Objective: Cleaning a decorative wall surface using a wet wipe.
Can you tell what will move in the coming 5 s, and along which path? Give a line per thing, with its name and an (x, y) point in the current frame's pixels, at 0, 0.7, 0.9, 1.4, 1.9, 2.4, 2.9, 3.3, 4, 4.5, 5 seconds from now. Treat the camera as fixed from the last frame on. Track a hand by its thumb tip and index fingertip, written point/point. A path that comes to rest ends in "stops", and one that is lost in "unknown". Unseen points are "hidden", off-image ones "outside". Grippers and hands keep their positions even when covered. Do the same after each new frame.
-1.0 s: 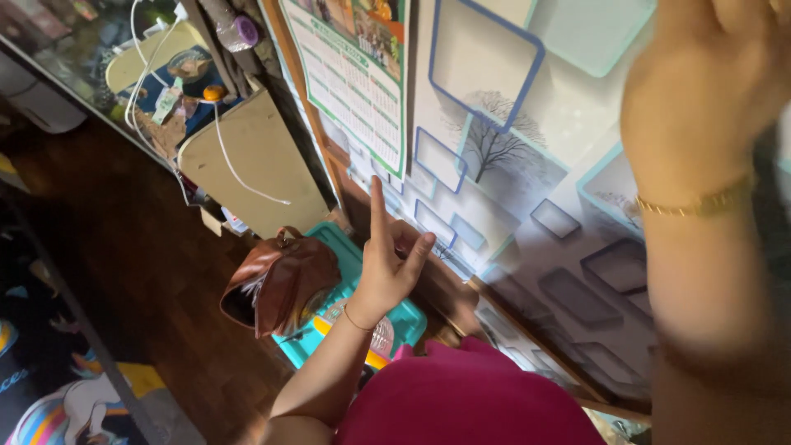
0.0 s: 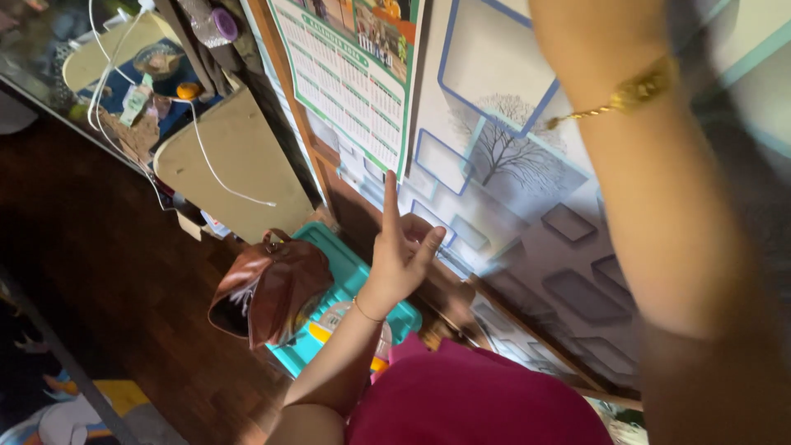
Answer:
white wet wipe: hidden hidden hidden (487, 101) (444, 156) (507, 210) (542, 283) (554, 366) (602, 409) (585, 338) (588, 355)
left hand: (444, 232)/(383, 176) (478, 239)/(425, 176) (470, 240)/(417, 180) (439, 242)/(391, 193) (431, 250)/(388, 203) (462, 251)/(446, 208) (516, 293)/(519, 270) (519, 361)/(517, 356) (592, 444)/(613, 421) (575, 348)/(545, 322) (596, 378)/(588, 361)

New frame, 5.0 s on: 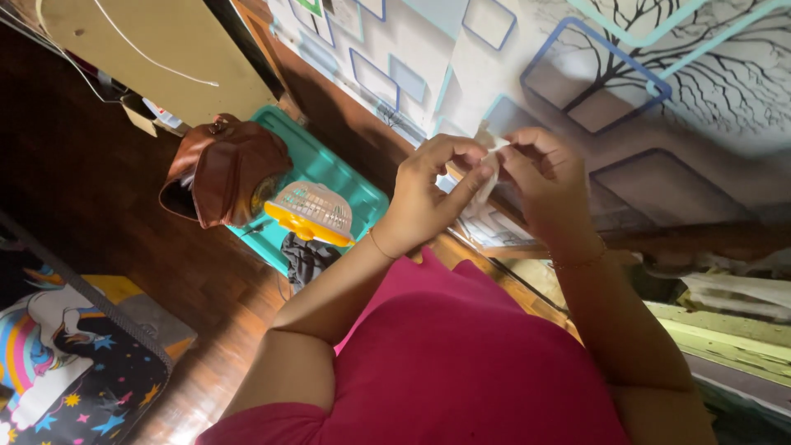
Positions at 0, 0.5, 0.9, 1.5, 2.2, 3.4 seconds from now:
white wet wipe: (488, 156) (492, 168) (498, 164) (490, 166) (488, 176) (275, 307)
left hand: (487, 171)/(479, 154) (490, 200)/(481, 175) (486, 175)/(482, 163) (480, 176)/(476, 160) (486, 191)/(475, 171) (277, 356)/(220, 323)
right hand: (509, 153)/(504, 145) (505, 184)/(504, 170) (491, 206)/(502, 189) (492, 201)/(498, 196) (488, 220)/(504, 201) (276, 303)/(262, 307)

